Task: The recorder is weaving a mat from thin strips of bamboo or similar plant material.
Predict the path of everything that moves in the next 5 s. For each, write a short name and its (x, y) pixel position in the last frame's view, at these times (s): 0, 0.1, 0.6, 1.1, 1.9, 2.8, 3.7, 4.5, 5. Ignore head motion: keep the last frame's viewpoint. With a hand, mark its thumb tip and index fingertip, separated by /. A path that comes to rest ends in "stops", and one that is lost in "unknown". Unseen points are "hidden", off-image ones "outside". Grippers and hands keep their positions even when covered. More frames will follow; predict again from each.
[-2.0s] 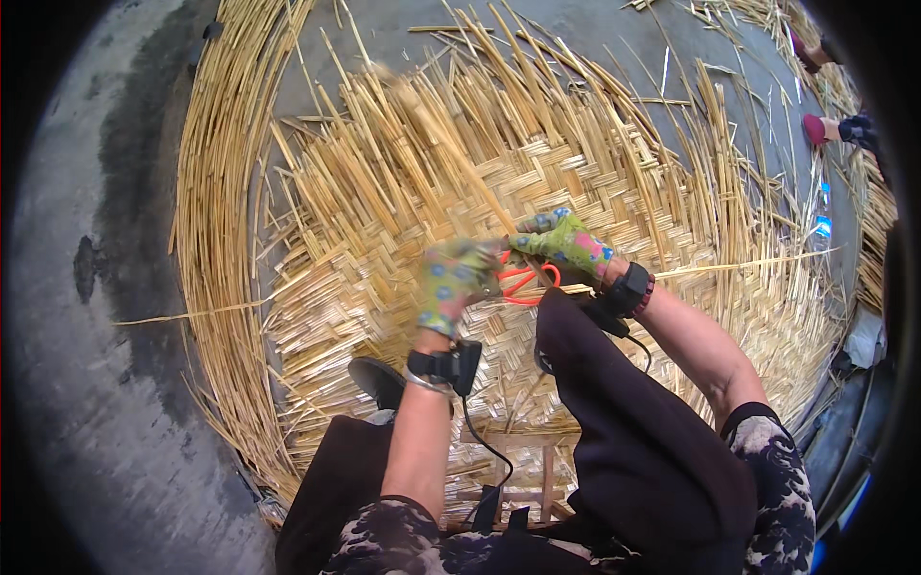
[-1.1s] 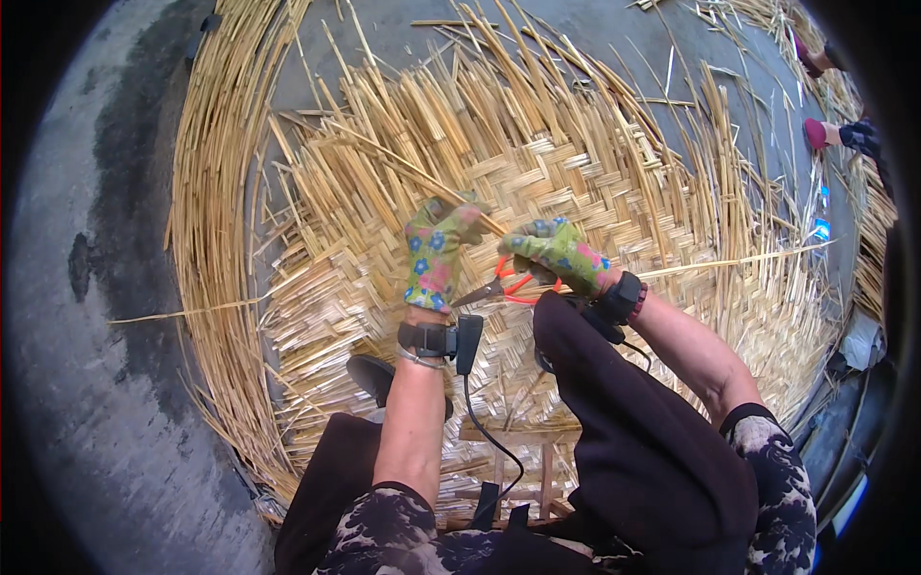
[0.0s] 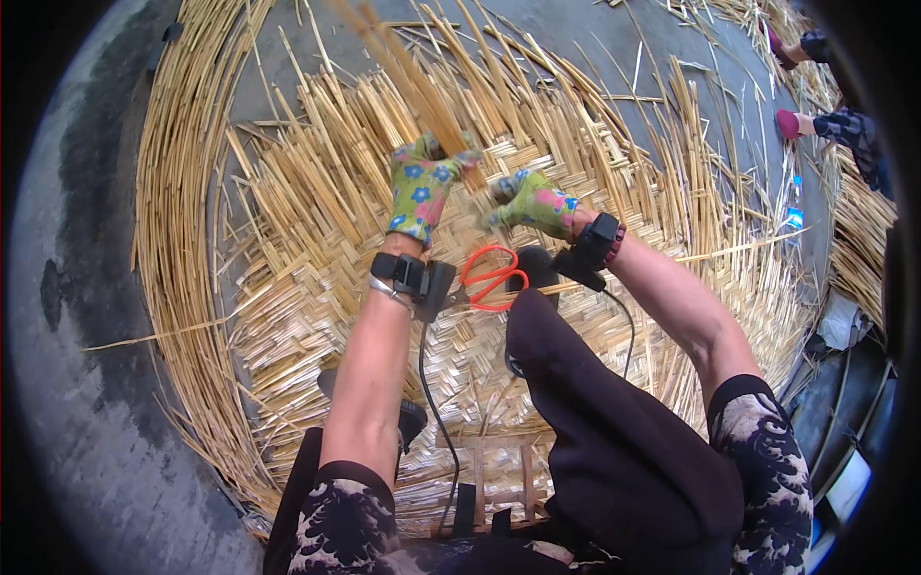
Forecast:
orange-handled scissors: (482, 283) (482, 283) (482, 283) (482, 283) (482, 283) (664, 119) hidden outside (356, 431)
short bamboo strip: (417, 89) (455, 80) (542, 64) (493, 70) hidden hidden hidden hidden hidden
left hand: (476, 157)/(464, 142) (494, 149)/(486, 131) (473, 135)/(437, 120) (464, 141)/(428, 122) (476, 132)/(454, 133) (115, 241)/(113, 208) (242, 482)/(230, 459) (254, 466)/(229, 436) unknown
right hand: (480, 224)/(484, 214) (502, 217)/(505, 207) (494, 152)/(488, 142) (477, 157)/(479, 146) (542, 233)/(539, 225) (658, 120)/(654, 113) unknown

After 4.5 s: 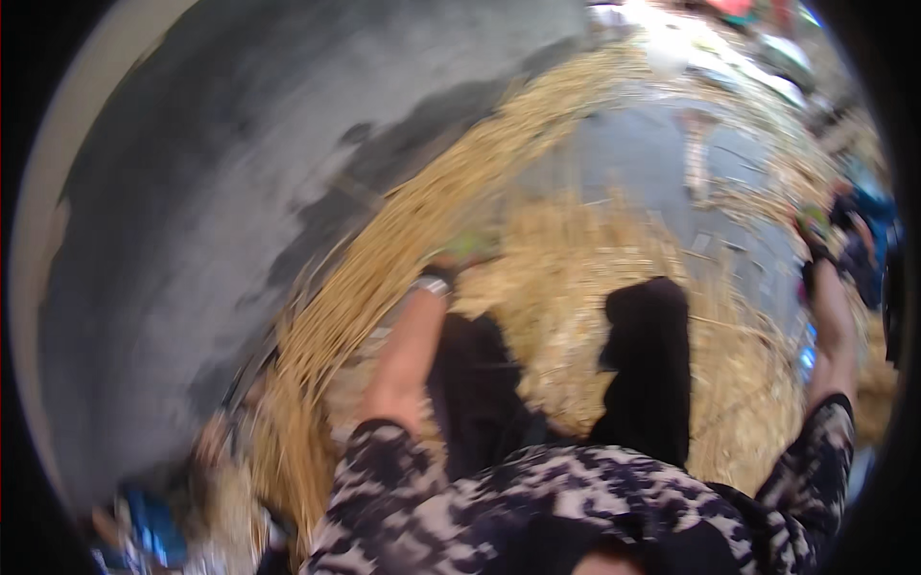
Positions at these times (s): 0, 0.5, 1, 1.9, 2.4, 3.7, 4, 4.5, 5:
orange-handled scissors: (630, 205) (577, 244) (674, 285) (679, 367) stops
long bamboo strip: (717, 328) (717, 328) (717, 328) (665, 307) (691, 260) (625, 268) (625, 266) (624, 265) (616, 274)
left hand: (486, 260)/(486, 244) (293, 225)/(292, 199) (503, 166)/(505, 159) (610, 301)/(613, 304) (572, 256)/(574, 256) (577, 266)/(573, 266) (575, 269)/(572, 266) (571, 264)/(568, 263) (567, 272)/(563, 271)
right hand: (766, 256)/(772, 257) (598, 255)/(593, 251) (666, 281)/(669, 282) (637, 310)/(638, 310) (597, 255)/(598, 262) (593, 271)/(593, 273) (592, 272)/(592, 275) (594, 270)/(593, 269) (613, 279)/(613, 282)

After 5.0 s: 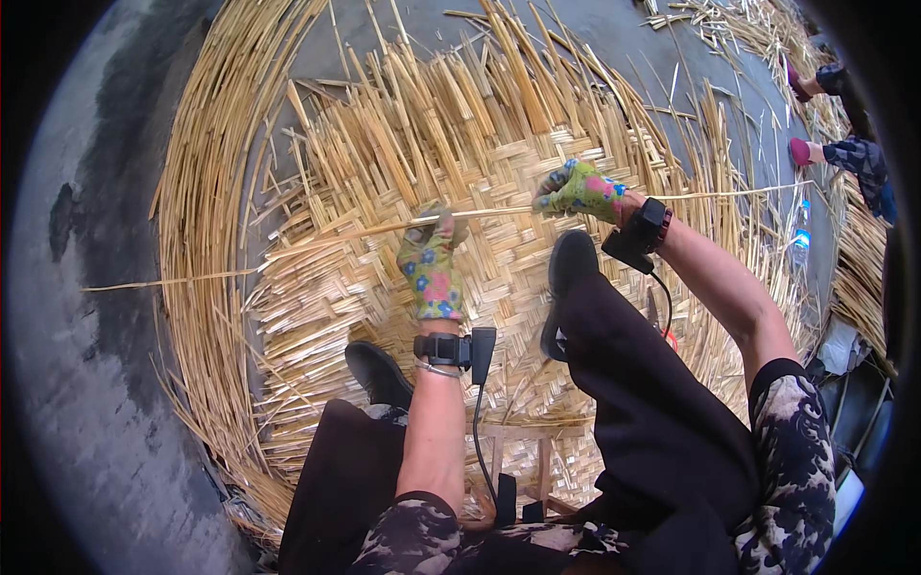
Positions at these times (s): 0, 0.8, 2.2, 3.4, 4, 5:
long bamboo strip: (547, 207) (537, 204) (551, 207) (518, 226) (482, 225) (624, 128)
left hand: (444, 217)/(435, 209) (412, 222)/(401, 210) (473, 216)/(459, 203) (496, 225)/(493, 220) (453, 213)/(438, 199) (420, 160)/(398, 156)
right hand: (540, 206)/(539, 206) (566, 205)/(564, 204) (564, 221)/(559, 214) (526, 234)/(520, 232) (514, 233)/(512, 228) (506, 120)/(498, 125)

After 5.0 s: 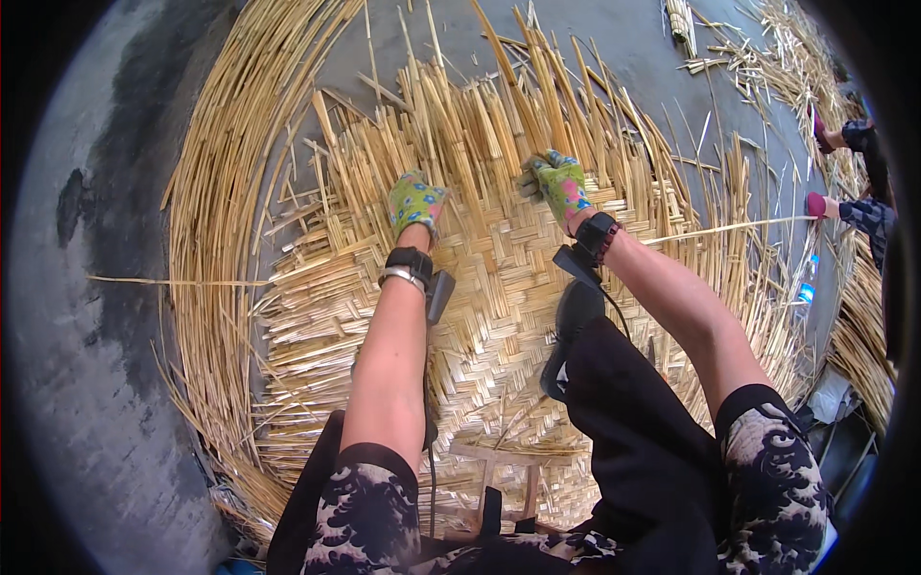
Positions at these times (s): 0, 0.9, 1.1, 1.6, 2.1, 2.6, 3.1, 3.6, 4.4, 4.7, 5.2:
long bamboo strip: (640, 241) (640, 241) (640, 241) (640, 241) (640, 241) (640, 241) (501, 150) (493, 172) (490, 189) (504, 184) (504, 184)
left hand: (444, 188)/(423, 181) (459, 191)/(432, 189) (440, 186)/(437, 187) (431, 177)/(429, 183) (445, 170)/(445, 170) (435, 160)/(450, 161) (435, 192)/(446, 172) (418, 209)/(409, 197) (394, 227)/(392, 227) (386, 203)/(384, 198) (416, 208)/(401, 201)
right hand: (535, 160)/(527, 164) (498, 147)/(498, 151) (494, 143)/(494, 149) (486, 141)/(483, 137) (498, 136)/(500, 134) (494, 139)/(497, 137) (506, 141)/(497, 142) (511, 175)/(520, 169) (418, 222)/(416, 213) (415, 213)/(418, 204) (425, 192)/(427, 182)

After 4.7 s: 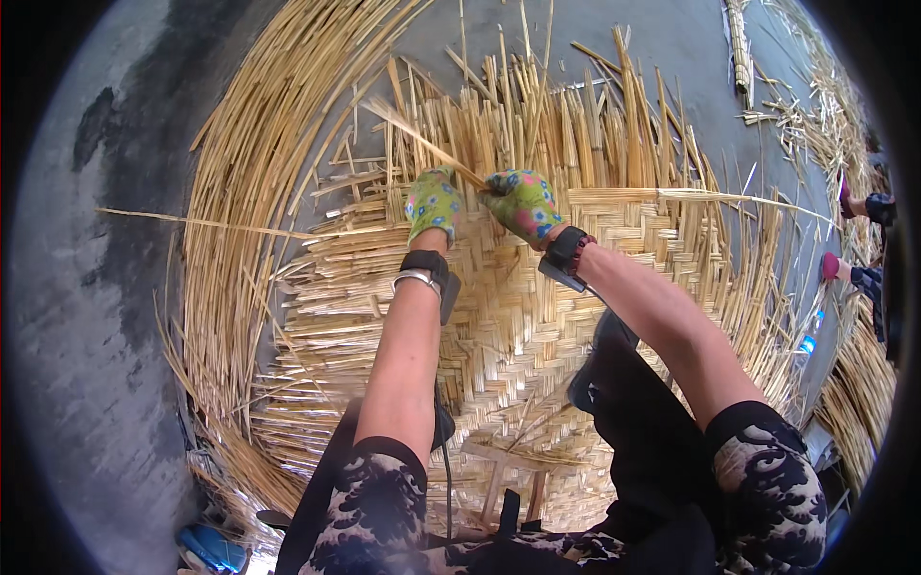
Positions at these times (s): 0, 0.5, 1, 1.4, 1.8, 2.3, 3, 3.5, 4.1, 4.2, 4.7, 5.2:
orange-handled scissors: (679, 401) (679, 401) (679, 401) (679, 401) (679, 401) (679, 401) (679, 401) (673, 402) (667, 404) (660, 398) (699, 353) (699, 268)
long bamboo strip: (576, 194) (576, 194) (576, 194) (576, 194) (634, 193) (647, 195) (617, 190) (625, 194) (659, 198) (655, 197) (678, 190) (665, 206)
left hand: (446, 185)/(444, 180) (479, 197)/(460, 187) (442, 204)/(440, 199) (464, 214)/(453, 189) (510, 201)/(481, 179) (504, 203)/(484, 175) (490, 210)/(472, 198) (508, 212)/(489, 200) (570, 191)/(579, 177) (574, 191)/(590, 175) (612, 189)/(598, 185) (613, 200)/(610, 194)
right hand: (483, 201)/(487, 193) (498, 183)/(499, 173) (493, 200)/(482, 189) (554, 213)/(535, 197) (582, 194)/(580, 189) (585, 193)/(584, 188) (549, 202)/(552, 193) (520, 204)/(527, 198) (663, 408)/(673, 395) (648, 417)/(665, 400) (667, 358)/(689, 326) (677, 241)/(677, 248)

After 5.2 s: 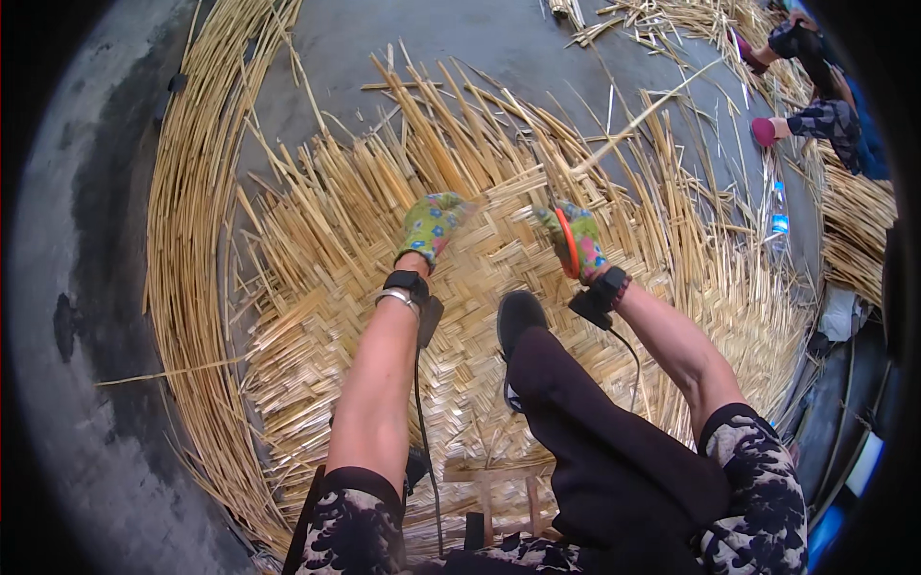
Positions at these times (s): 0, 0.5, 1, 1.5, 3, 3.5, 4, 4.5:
orange-handled scissors: (564, 233) (567, 301) stops
left hand: (459, 211)/(458, 206) (434, 216)/(425, 215) (427, 210)/(416, 222) (429, 211)/(420, 222) (424, 207)/(419, 200) (434, 252)/(407, 214) (483, 212)/(477, 179) (481, 184)/(468, 193)
right hand: (537, 215)/(546, 220) (486, 182)/(477, 179) (448, 170)/(441, 144) (444, 202)/(450, 190) (435, 215)/(427, 200) (463, 192)/(473, 185) (512, 188)/(509, 178) (508, 158)/(513, 139)

